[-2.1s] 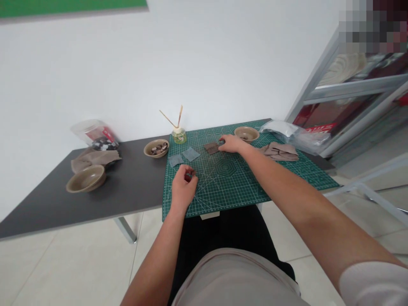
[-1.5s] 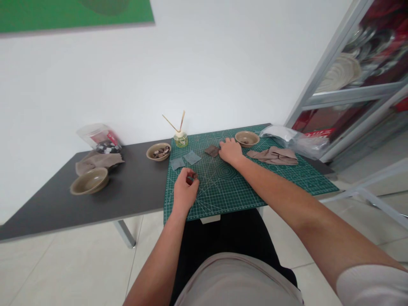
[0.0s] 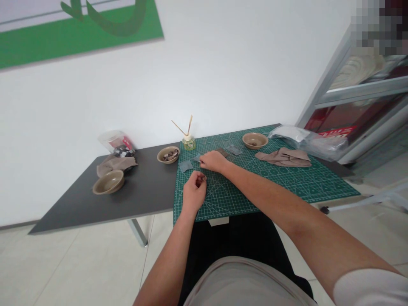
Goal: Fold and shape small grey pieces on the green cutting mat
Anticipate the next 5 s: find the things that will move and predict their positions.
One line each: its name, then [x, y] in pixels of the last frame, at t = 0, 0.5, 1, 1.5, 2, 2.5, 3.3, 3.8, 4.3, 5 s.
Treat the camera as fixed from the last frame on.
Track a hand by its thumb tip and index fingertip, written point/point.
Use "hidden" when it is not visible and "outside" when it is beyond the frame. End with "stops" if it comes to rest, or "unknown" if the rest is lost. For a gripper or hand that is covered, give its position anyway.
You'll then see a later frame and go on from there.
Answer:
grey sandpaper square: [198, 158] [212, 166] [218, 175] [212, 172] [208, 172] [209, 172] stops
right hand: [200, 163]/[202, 163] [216, 164]/[217, 164] [215, 174]/[216, 170] [215, 174]/[209, 169] [212, 178]/[201, 171] [212, 179]/[202, 169] stops

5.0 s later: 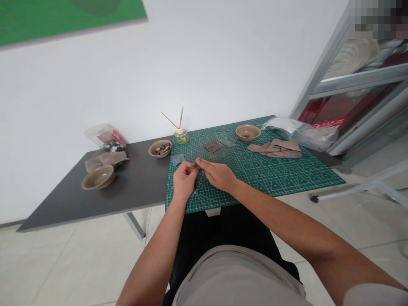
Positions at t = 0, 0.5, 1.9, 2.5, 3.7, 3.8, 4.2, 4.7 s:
left hand: [198, 167]/[196, 170] [198, 166]/[192, 162] [198, 167]/[196, 170] stops

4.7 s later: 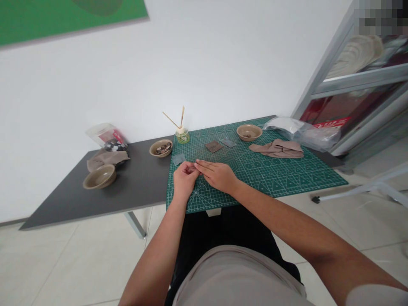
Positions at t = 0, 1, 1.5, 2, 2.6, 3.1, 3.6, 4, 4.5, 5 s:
grey sandpaper square: [197, 163] [199, 163] [199, 163] [202, 161] [198, 162] [206, 159] [207, 158] [205, 164] [207, 165] [209, 164]
left hand: [199, 169]/[196, 170] [199, 167]/[197, 167] [200, 167]/[195, 169] [199, 166]/[194, 167] [199, 168]/[196, 170] [200, 168]/[195, 168] [202, 167]/[196, 164] [200, 166]/[197, 161] [202, 168]/[199, 163] [203, 167]/[201, 164]
right hand: [204, 173]/[193, 166] [206, 171]/[196, 161] [206, 172]/[195, 160] [208, 169]/[198, 158] [206, 171]/[194, 163] [211, 163]/[201, 155] [211, 161]/[202, 155] [207, 165]/[199, 161] [205, 167]/[200, 163] [205, 167]/[201, 165]

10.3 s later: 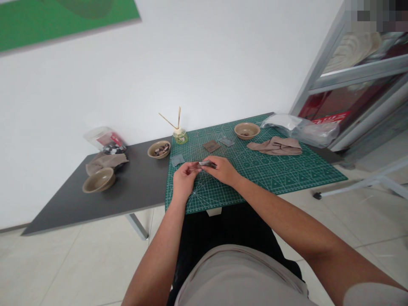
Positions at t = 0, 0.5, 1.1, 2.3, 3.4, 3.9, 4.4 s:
grey sandpaper square: [205, 164] [205, 165] [205, 166] [204, 166] [203, 168] [201, 172] [203, 173]
left hand: [201, 169]/[199, 165] [200, 169]/[198, 165] [200, 170]/[199, 166] [199, 170]/[198, 166] [197, 172]/[197, 166] [202, 175]/[203, 169] [202, 178]/[203, 176]
right hand: [202, 168]/[202, 167] [202, 169]/[201, 168] [202, 169]/[202, 168] [202, 169]/[201, 169] [197, 173]/[199, 167] [205, 173]/[204, 169] [207, 178]/[206, 176]

